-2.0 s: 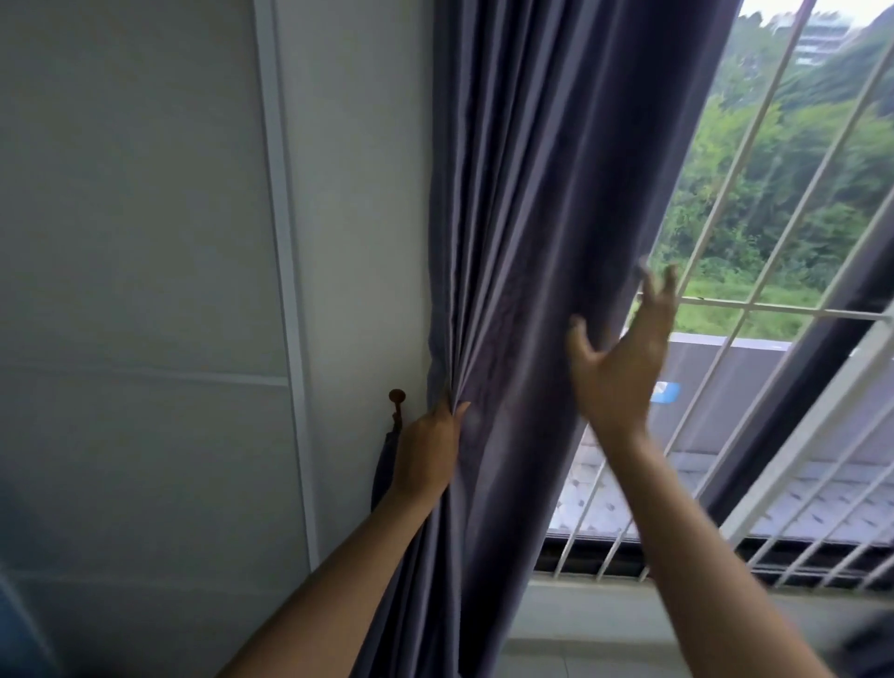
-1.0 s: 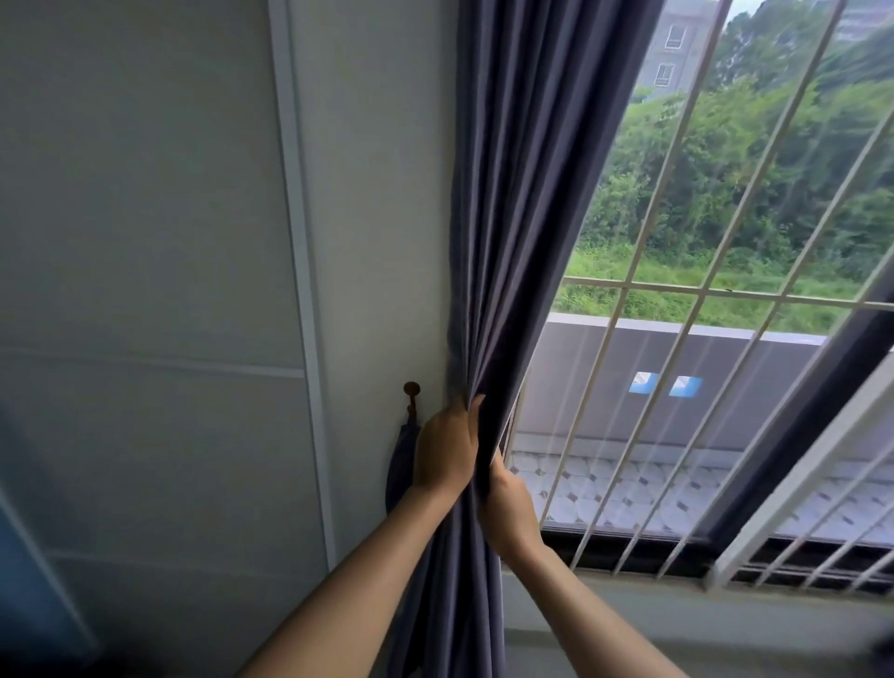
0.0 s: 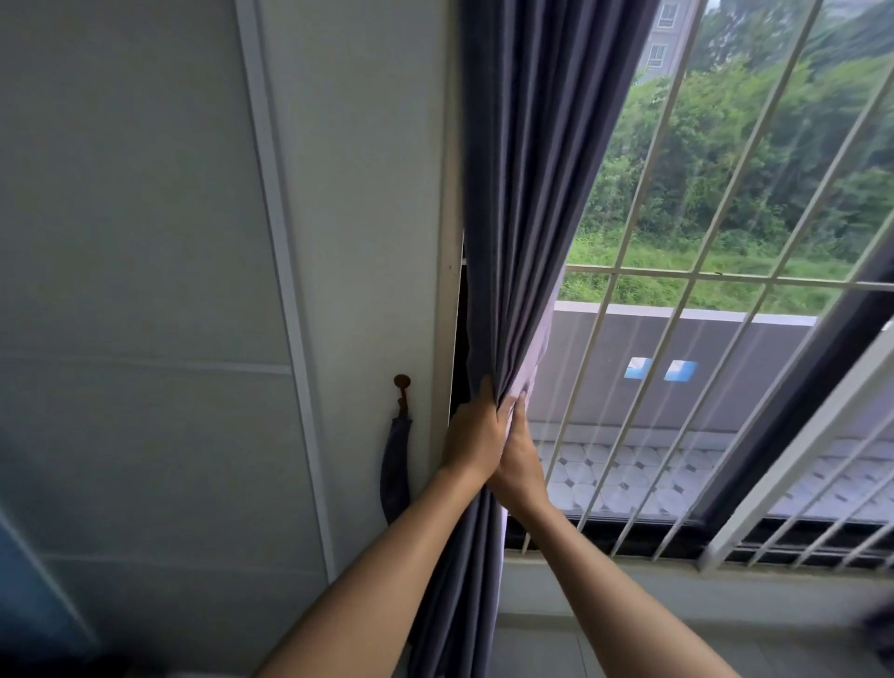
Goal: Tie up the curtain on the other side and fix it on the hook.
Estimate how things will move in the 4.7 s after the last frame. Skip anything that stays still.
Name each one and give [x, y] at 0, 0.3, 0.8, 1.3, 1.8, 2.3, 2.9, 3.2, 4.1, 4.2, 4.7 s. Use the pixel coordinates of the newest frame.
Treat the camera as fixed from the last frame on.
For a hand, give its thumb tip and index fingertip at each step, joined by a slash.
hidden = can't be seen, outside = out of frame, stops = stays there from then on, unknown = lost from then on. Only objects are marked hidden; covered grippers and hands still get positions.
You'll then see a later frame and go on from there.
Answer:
purple curtain: [511, 273] [523, 276] [512, 289] [506, 303] [506, 302] [520, 298] [550, 299] [546, 300] [506, 304] [507, 301] [516, 304]
left hand: [515, 389]/[490, 376] [533, 384]/[513, 374] [541, 389]/[527, 388] [542, 392]/[524, 401] [524, 423]/[523, 431] [507, 420]/[491, 396] [517, 428]/[532, 411] [515, 412]/[505, 435] [538, 460]/[508, 428] [537, 458]/[506, 429] [525, 441]/[519, 449]
right hand: [469, 438]/[517, 386] [510, 449]/[531, 396] [541, 456]/[525, 431] [547, 461]/[524, 446] [574, 468]/[540, 470] [574, 473]/[589, 476] [572, 474]/[568, 482] [580, 472]/[566, 473] [533, 486]/[525, 462] [533, 487]/[535, 436] [532, 469]/[533, 434]

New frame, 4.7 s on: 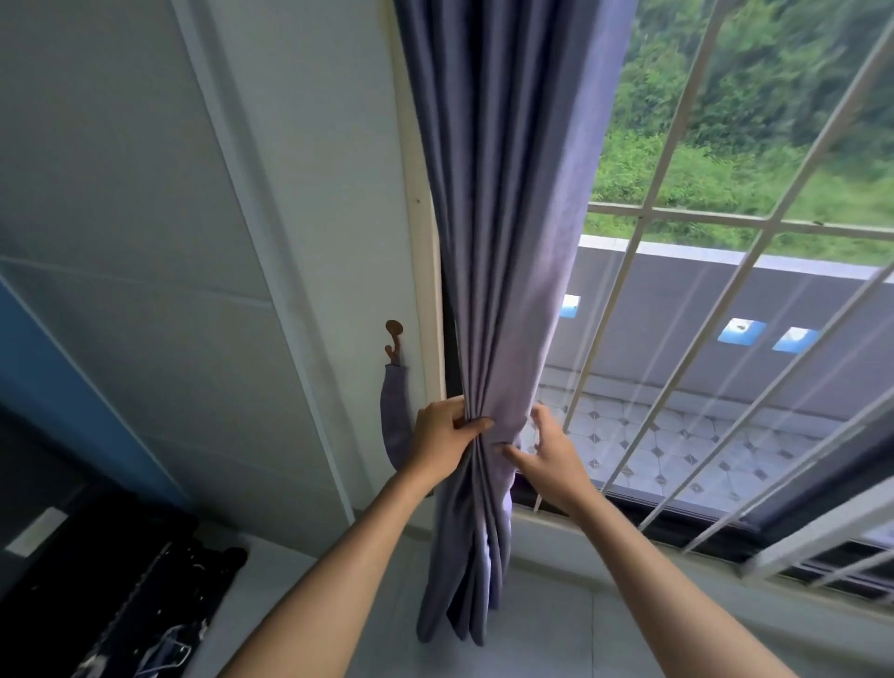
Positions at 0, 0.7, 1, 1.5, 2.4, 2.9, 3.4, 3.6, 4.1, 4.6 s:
purple curtain: [510, 252] [504, 260] [502, 254] [507, 247] [483, 237] [484, 261] [495, 264] [492, 264] [506, 258] [496, 245]
left hand: [490, 416]/[483, 424] [490, 416]/[476, 415] [490, 401]/[470, 419] [489, 398]/[477, 409] [459, 393]/[460, 395] [458, 391]/[454, 393] [452, 387]/[455, 390] [451, 386]/[452, 390] [378, 392]/[373, 377] [392, 412]/[385, 424]
right hand: [500, 446]/[514, 407] [484, 415]/[484, 404] [479, 422]/[481, 412] [493, 424]/[488, 394] [467, 415]/[472, 402] [465, 409]/[467, 403] [475, 406]/[476, 401] [470, 405]/[475, 402] [469, 407]/[471, 406] [470, 393]/[478, 389]

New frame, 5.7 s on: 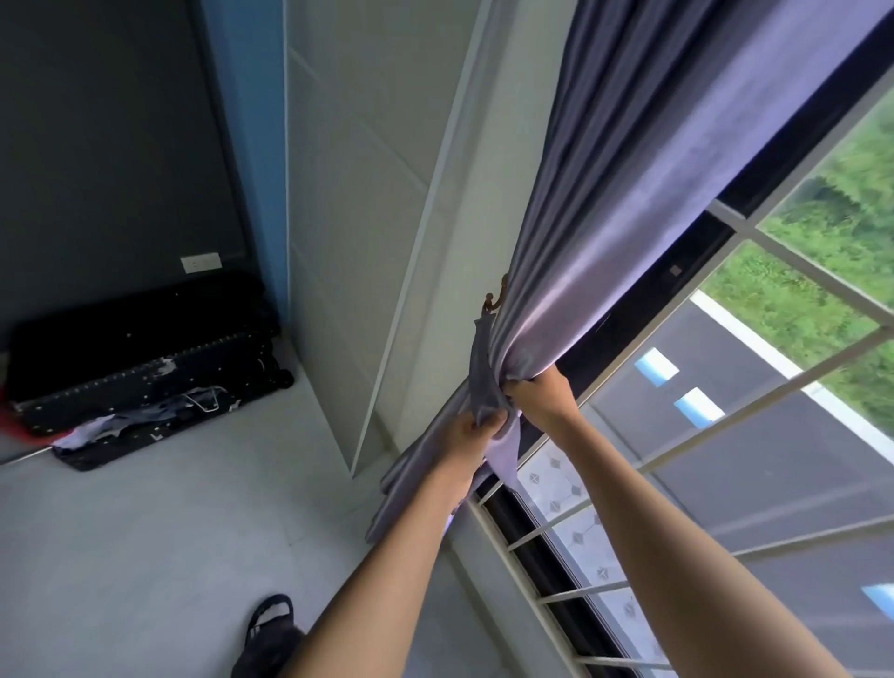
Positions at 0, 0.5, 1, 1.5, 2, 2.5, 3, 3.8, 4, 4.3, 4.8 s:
purple curtain: [598, 252] [596, 256] [600, 266] [614, 266] [621, 261] [611, 245] [604, 237] [626, 244] [632, 241] [635, 236] [640, 268]
purple fabric tieback strap: [486, 396] [491, 393] [489, 386] [499, 389] [493, 360] [501, 387] [477, 416] [452, 399] [478, 395] [474, 333] [473, 344]
left hand: [505, 411]/[504, 418] [523, 415]/[517, 420] [492, 392]/[486, 371] [531, 412]/[499, 369] [518, 408]/[502, 384] [494, 400]/[486, 389] [484, 380]/[465, 379] [473, 382]/[478, 382] [476, 382]/[466, 379] [485, 376]/[455, 375] [477, 391]/[490, 379]
right hand: [512, 390]/[510, 375] [509, 391]/[511, 384] [512, 389]/[517, 393] [536, 395]/[543, 396] [530, 397]/[538, 399] [516, 406]/[507, 394] [493, 388]/[494, 405] [473, 399]/[469, 399] [488, 404]/[499, 401] [518, 378]/[521, 372] [471, 393]/[477, 381]

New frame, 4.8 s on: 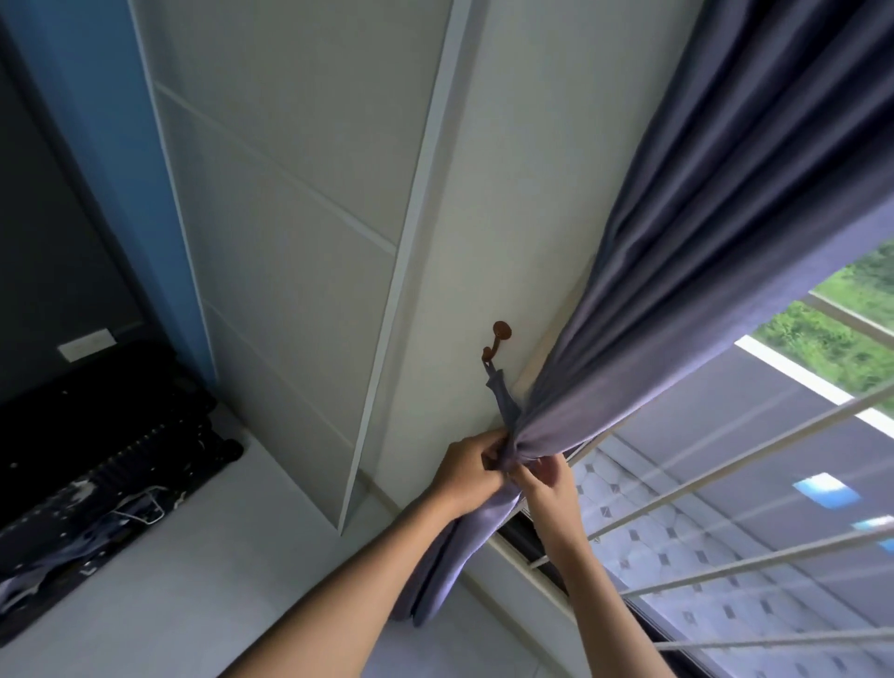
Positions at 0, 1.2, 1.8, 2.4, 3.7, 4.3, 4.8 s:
purple curtain: [650, 308] [666, 304] [668, 311] [651, 305] [638, 295] [631, 300] [639, 304]
purple fabric tieback strap: [510, 426] [513, 440] [507, 444] [498, 449] [490, 444] [481, 435] [480, 425]
left hand: [512, 463]/[519, 444] [514, 411]/[513, 427] [515, 421]/[512, 418] [503, 419]/[498, 425] [483, 421]/[483, 425] [449, 443]/[471, 421] [458, 454]/[455, 439]
right hand: [507, 468]/[508, 451] [517, 455]/[523, 437] [515, 453]/[523, 441] [508, 457]/[525, 439] [506, 463]/[507, 450] stops

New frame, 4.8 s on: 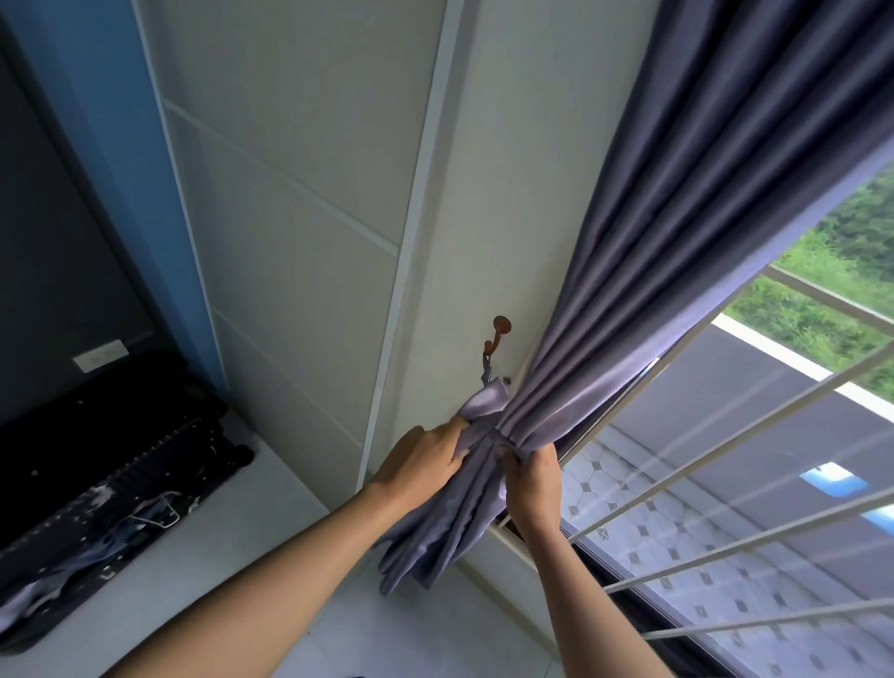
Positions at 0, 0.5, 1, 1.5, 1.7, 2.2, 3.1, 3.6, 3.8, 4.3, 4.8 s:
purple curtain: [631, 294] [632, 292] [651, 296] [636, 291] [641, 293] [651, 298] [645, 295] [660, 290] [663, 288] [658, 288] [666, 295]
purple fabric tieback strap: [483, 414] [483, 439] [501, 445] [518, 467] [527, 470] [544, 461] [501, 444] [513, 447] [515, 448] [503, 446] [504, 434]
left hand: [463, 442]/[460, 428] [452, 490]/[464, 454] [483, 580]/[513, 501] [503, 485]/[492, 438] [537, 472]/[523, 420] [558, 469]/[519, 427] [490, 414]/[493, 436] [519, 413]/[508, 421] [523, 417]/[503, 398] [512, 412]/[496, 416] [479, 346]/[482, 356]
right hand: [514, 453]/[513, 443] [508, 456]/[512, 445] [502, 462]/[533, 457] [544, 483]/[528, 455] [560, 499]/[529, 459] [569, 467]/[577, 468] [492, 454]/[517, 437] [502, 470]/[511, 442] [504, 467]/[509, 442] [496, 484]/[510, 451] [509, 486]/[516, 463]

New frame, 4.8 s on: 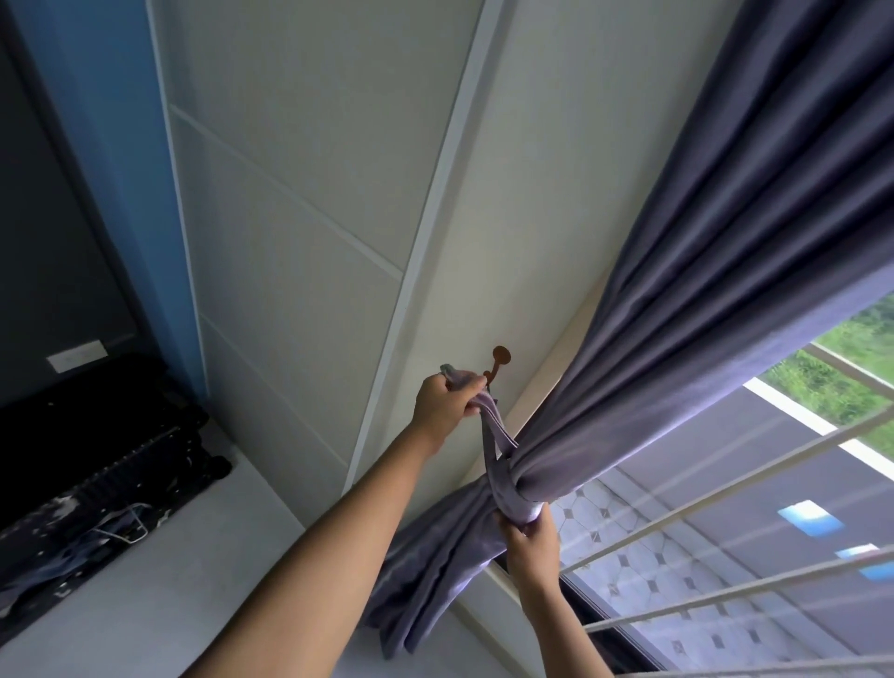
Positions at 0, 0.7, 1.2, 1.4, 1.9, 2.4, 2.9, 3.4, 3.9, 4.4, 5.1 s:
purple curtain: [668, 338] [679, 343] [684, 347] [684, 349] [683, 346] [661, 331] [630, 329] [669, 361] [674, 363] [658, 370] [658, 372]
left hand: [480, 377]/[481, 387] [485, 374]/[482, 363] [490, 372]/[492, 363] [491, 380]/[488, 373] [488, 501]/[485, 493] [519, 498]/[514, 505] [508, 517]/[505, 517] [502, 501]/[489, 506] [503, 486]/[495, 491] [485, 507]/[474, 507] [480, 497]/[467, 494]
right hand: [502, 523]/[511, 499] [504, 524]/[510, 500] [509, 522]/[513, 503] [509, 524]/[513, 503] [529, 542]/[539, 535] [536, 515]/[529, 518] [519, 538]/[508, 529] [524, 580]/[521, 559] [515, 530]/[506, 527] [523, 567]/[515, 568] [504, 512]/[505, 529]

